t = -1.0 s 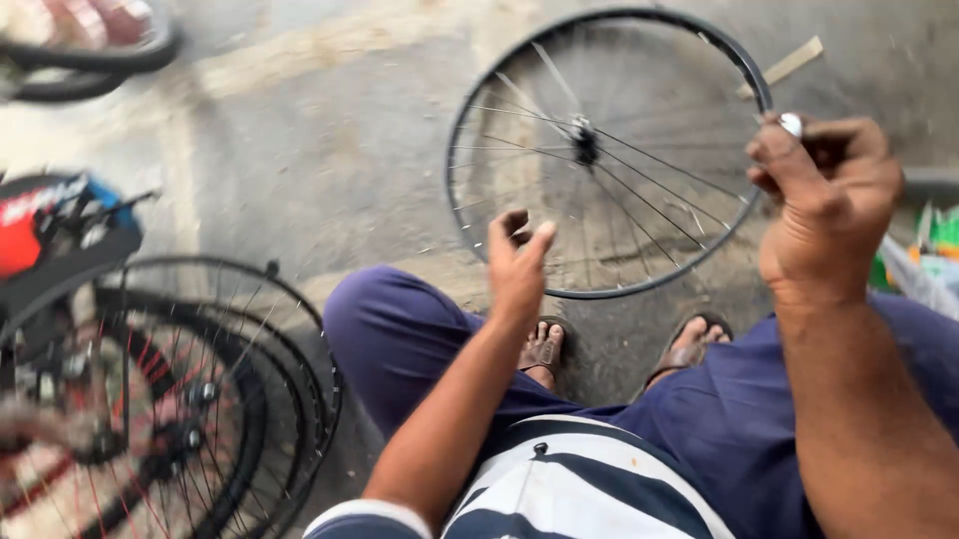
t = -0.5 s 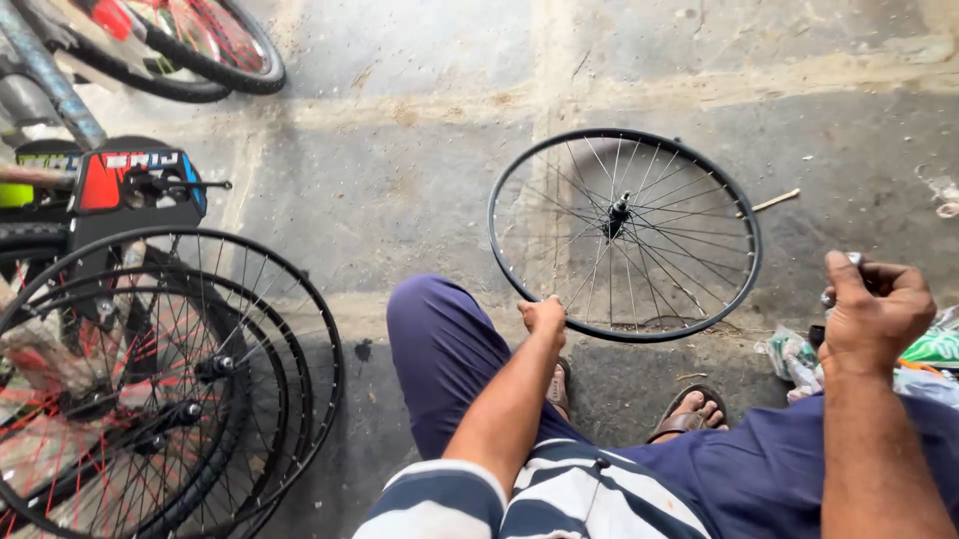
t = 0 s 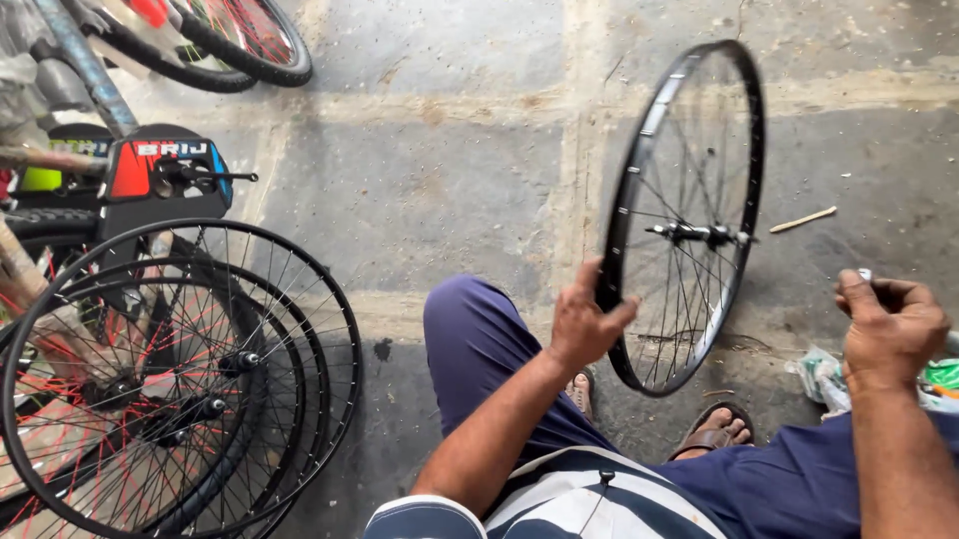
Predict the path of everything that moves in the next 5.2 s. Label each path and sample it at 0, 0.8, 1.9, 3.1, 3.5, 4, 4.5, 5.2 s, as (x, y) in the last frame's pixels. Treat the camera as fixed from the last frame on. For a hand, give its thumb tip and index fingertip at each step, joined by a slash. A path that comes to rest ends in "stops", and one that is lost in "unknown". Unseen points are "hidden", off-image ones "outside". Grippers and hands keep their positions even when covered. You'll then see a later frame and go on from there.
black spoked bicycle wheel without tire: (689, 229) (766, 274) (680, 298) (663, 287) stops
small round silver spoke wrench: (863, 275) hidden hidden (563, 315) (567, 311) (546, 325) (545, 326) (545, 336)
left hand: (631, 295)/(614, 266) (717, 312)/(716, 268) (604, 233)/(581, 213) (565, 240)/(548, 203) stops
right hand: (846, 278)/(866, 289) (832, 227)/(815, 237) (673, 250)/(683, 259) (563, 333)/(562, 309) (570, 327)/(569, 310) (551, 320)/(542, 317) (547, 346)/(540, 318) (540, 347)/(541, 322)

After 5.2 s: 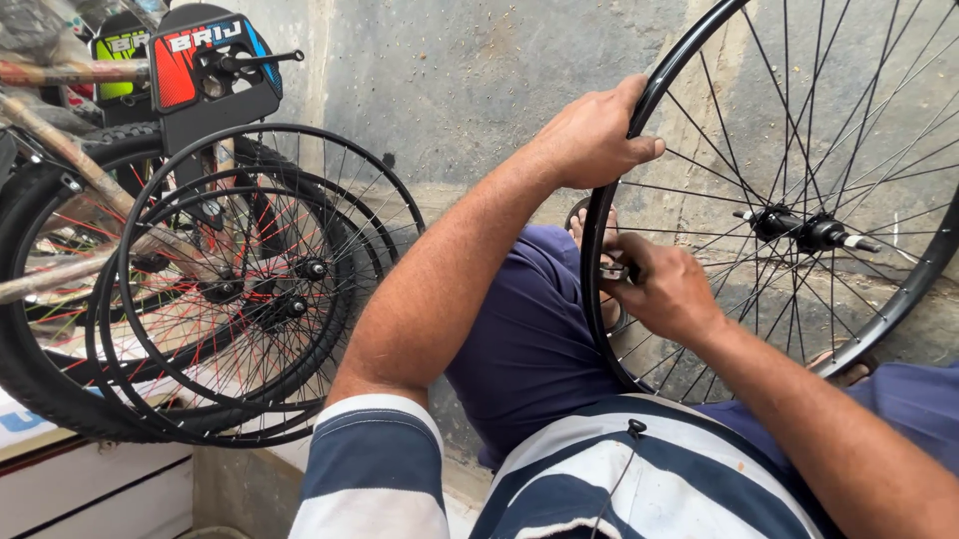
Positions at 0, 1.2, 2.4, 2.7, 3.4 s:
black spoked bicycle wheel without tire: (797, 228) (850, 238) (845, 235) (813, 230) (814, 230)
small round silver spoke wrench: (613, 273) hidden hidden (669, 302) (623, 248)
left hand: (662, 144)/(640, 83) outside/(941, 88) outside/(934, 70) (795, 102)/(778, 71) (708, 82)/(667, 92)
right hand: (603, 287)/(611, 252) (762, 324)/(757, 282) (729, 313)/(745, 281) (672, 314)/(678, 285) (637, 265)/(629, 241)

